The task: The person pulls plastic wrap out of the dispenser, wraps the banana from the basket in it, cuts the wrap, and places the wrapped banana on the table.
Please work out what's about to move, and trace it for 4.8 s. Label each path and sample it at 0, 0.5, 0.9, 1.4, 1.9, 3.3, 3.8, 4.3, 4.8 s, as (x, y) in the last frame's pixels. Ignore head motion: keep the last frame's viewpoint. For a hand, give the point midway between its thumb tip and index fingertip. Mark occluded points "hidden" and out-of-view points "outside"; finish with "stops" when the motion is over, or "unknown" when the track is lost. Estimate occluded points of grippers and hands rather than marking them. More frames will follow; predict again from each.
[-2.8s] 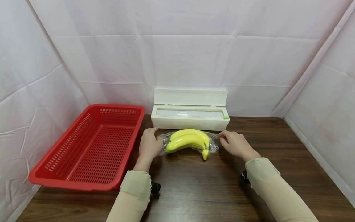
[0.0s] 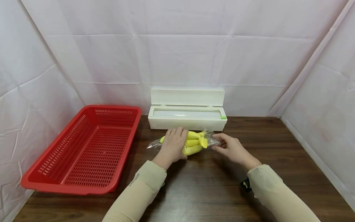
right hand: (216, 141) (215, 136) (214, 133) (209, 137) (208, 133) (205, 129) stops

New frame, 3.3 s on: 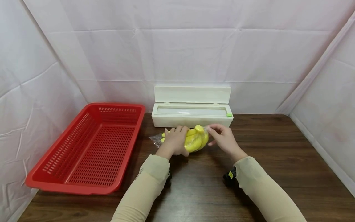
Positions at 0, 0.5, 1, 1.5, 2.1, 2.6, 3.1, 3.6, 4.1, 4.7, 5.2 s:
left hand: (193, 140) (193, 140) (194, 140) (194, 140) (194, 140) (195, 140) (196, 140) (199, 139) (188, 137) (172, 139) (172, 138)

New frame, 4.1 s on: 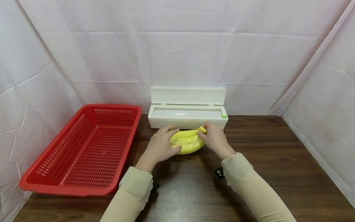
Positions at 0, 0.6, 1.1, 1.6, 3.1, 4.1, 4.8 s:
left hand: (184, 137) (169, 140) (168, 139) (169, 139) (175, 145) stops

